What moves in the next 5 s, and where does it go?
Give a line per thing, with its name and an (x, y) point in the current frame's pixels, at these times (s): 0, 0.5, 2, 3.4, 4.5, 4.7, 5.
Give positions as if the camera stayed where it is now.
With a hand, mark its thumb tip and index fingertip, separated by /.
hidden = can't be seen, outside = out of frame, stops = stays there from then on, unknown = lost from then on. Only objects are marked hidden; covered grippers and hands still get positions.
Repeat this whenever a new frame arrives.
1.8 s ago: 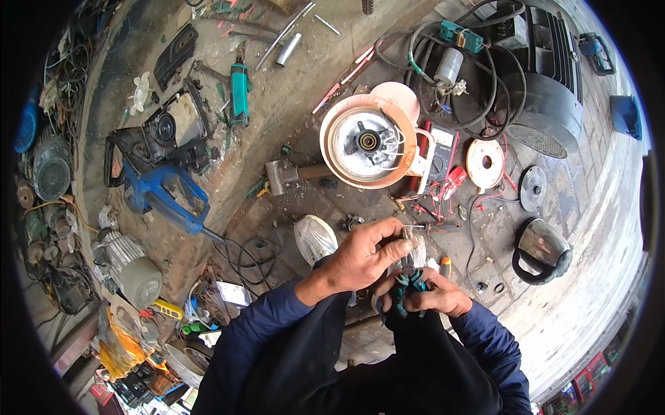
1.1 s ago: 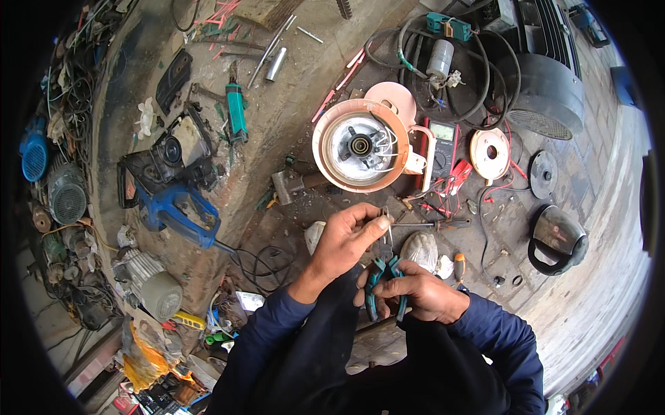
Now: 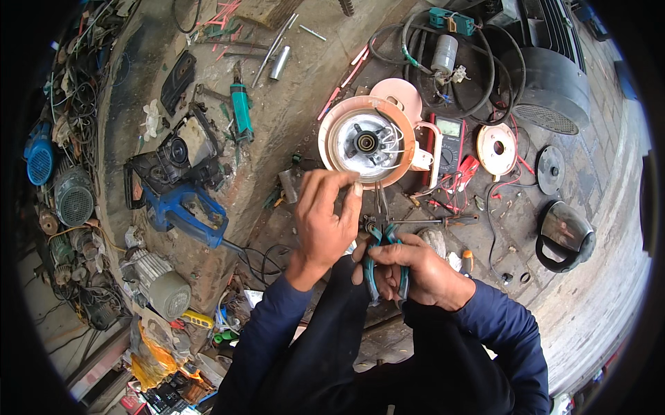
teal-handled needle-nose pliers: (383, 228) (377, 204) (387, 201) (396, 208) (422, 119) (413, 128) (415, 125)
pink electric kettle body: (367, 142) (367, 142) (371, 145) (370, 146) (376, 193) (385, 209) (380, 208)
small thin metal wire piece: (377, 186) (371, 162) (372, 163) (377, 161) hidden hidden hidden
left hand: (357, 191)/(353, 173) (362, 181)/(357, 131) (380, 196)/(364, 139) (354, 113)/(353, 96) (350, 230)/(338, 208) (352, 233)/(338, 215) (366, 223)/(341, 190)
right hand: (374, 249)/(356, 256) (368, 220)/(354, 238) (386, 213)/(370, 235) (397, 231)/(383, 247) (409, 141)/(403, 138) (397, 151)/(393, 150) (401, 144)/(399, 140)

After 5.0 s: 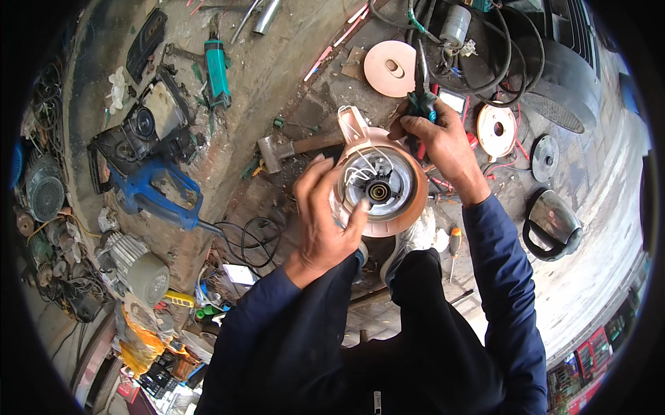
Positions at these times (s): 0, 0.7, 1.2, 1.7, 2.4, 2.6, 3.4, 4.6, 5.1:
teal-handled needle-nose pliers: (422, 96) (443, 206) (427, 203) (412, 208) (401, 204) (400, 204) (414, 202) (397, 194) (396, 194)
pink electric kettle body: (379, 188) (385, 183) (385, 181) (384, 179) (387, 178) (389, 178) (389, 178) (391, 173) (390, 173)
left hand: (360, 202)/(337, 166) (396, 193)/(388, 175) (404, 186)/(387, 180) (397, 188)/(386, 179) (392, 180)/(387, 174) (392, 181)/(386, 175) (399, 182)/(385, 177) (402, 184)/(390, 161) (401, 183)/(389, 161)
right hand: (405, 116)/(402, 111) (455, 228)/(462, 218) (438, 236)/(453, 235) (382, 236)/(428, 227) (370, 221)/(414, 219) (370, 222)/(413, 222) (424, 244)/(441, 235) (383, 229)/(396, 225) (386, 234)/(398, 225)

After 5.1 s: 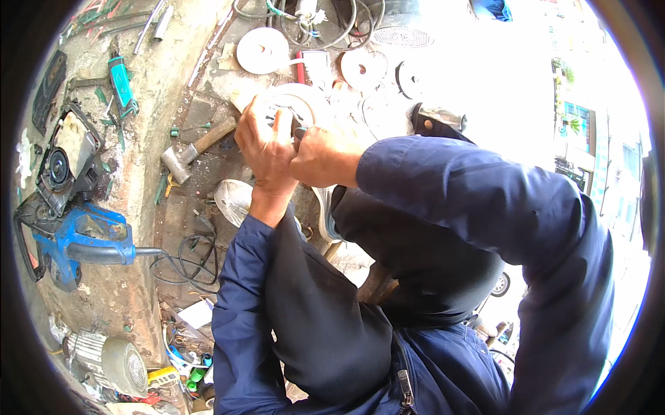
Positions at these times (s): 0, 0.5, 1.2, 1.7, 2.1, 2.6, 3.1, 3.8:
teal-handled needle-nose pliers: (300, 133) (300, 135) (302, 134) (336, 131) (336, 138) (331, 141) (310, 143) (302, 140)
pink electric kettle body: (288, 120) (287, 121) (286, 122) (288, 127) (286, 131) stops
left hand: (300, 125)/(284, 111) (289, 124)/(280, 107) (294, 121)/(275, 107) (296, 125)/(279, 120) (295, 130)/(280, 124) (292, 139)/(277, 127) (295, 138)/(271, 130) (280, 143)/(273, 129)
right hand: (308, 167)/(313, 160) (297, 163)/(310, 162) (299, 161)/(308, 161) (355, 146)/(355, 138) (357, 152)/(353, 146) (356, 166)/(327, 172) (336, 160)/(294, 174) (297, 149)/(283, 163)

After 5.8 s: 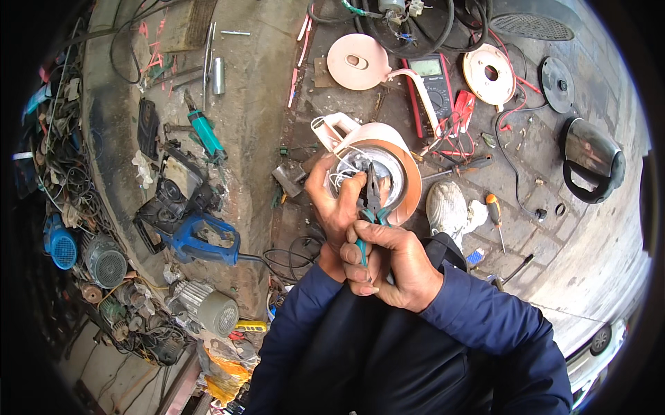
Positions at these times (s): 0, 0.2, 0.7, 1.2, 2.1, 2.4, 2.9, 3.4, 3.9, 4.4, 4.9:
teal-handled needle-nose pliers: (372, 213) (367, 209) (382, 211) (401, 219) (423, 170) (392, 154) (390, 159) (399, 155) (402, 153) (414, 152) (414, 161)
small thin metal wire piece: hidden hidden hidden hidden (361, 163) (364, 167) (362, 169) (367, 166) (371, 163) (375, 161) (371, 151)
left hand: (383, 188)/(366, 173) (378, 185)/(353, 157) (382, 189)/(363, 175) (376, 164)/(382, 148) (356, 167)/(352, 160) (356, 168)/(352, 159) (354, 169)/(352, 166) (356, 171)/(356, 163) (360, 172)/(358, 163) (368, 167)/(364, 162) (364, 154)/(358, 150)
right hand: (359, 221)/(353, 236) (353, 227)/(349, 240) (363, 228)/(355, 241) (381, 237)/(379, 244) (396, 188)/(397, 182) (373, 173)/(378, 163) (367, 176)/(375, 162) (374, 173)/(375, 161) (373, 171)/(377, 162) (381, 167)/(382, 159) (387, 175)/(384, 176)

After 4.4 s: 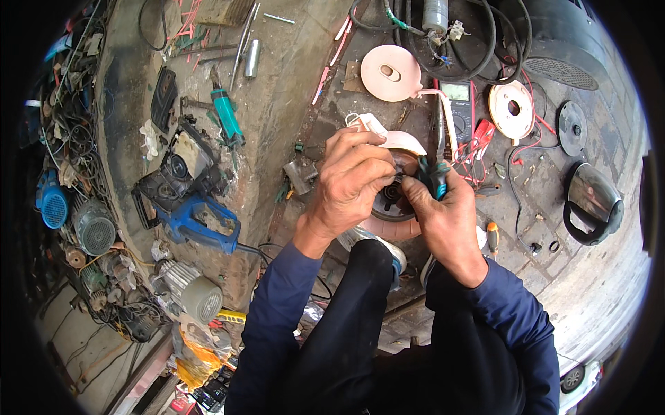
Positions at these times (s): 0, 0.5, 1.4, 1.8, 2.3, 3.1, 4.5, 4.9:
teal-handled needle-nose pliers: (437, 171) (436, 180) (396, 224) (398, 220) (396, 220) (399, 237) (417, 247) (417, 247)
small thin metal wire piece: (399, 173) (397, 163) (384, 159) (386, 159) (385, 157) (394, 166) hidden hidden
left hand: (390, 178)/(389, 173) (389, 165)/(385, 160) (376, 163)/(373, 156) (375, 163)/(374, 158) (379, 164)/(373, 160) (385, 168)/(382, 160) (372, 178)/(376, 167) (374, 177)/(377, 166)
right hand: (404, 180)/(405, 173) (409, 189)/(404, 189) (396, 241)/(365, 250) (399, 232)/(372, 250) (389, 234)/(380, 254) (398, 260)/(365, 275) (408, 270)/(400, 274) (408, 269)/(400, 273)

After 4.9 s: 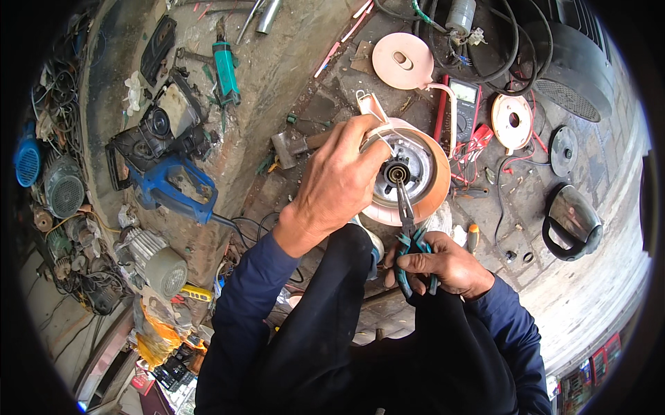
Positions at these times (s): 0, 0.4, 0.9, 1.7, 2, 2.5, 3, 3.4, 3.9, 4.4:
teal-handled needle-nose pliers: (410, 237) (410, 235) (405, 235) (411, 223) (417, 219) (410, 209) (413, 202) (403, 206) stops
left hand: (376, 158)/(383, 148) (374, 159)/(379, 150) (361, 157)/(364, 140) (388, 199)/(357, 149) (400, 207)/(360, 147) (406, 182)/(366, 133) (403, 177)/(373, 128) (401, 169)/(368, 129) (402, 173)/(371, 136) (400, 170)/(369, 130)
right hand: (400, 258)/(389, 261) (398, 258)/(388, 260) (393, 259)/(384, 260) (405, 254)/(400, 254) (413, 247)/(410, 253) (409, 230)/(405, 245) (410, 219)/(408, 240) (403, 224)/(398, 239) stops

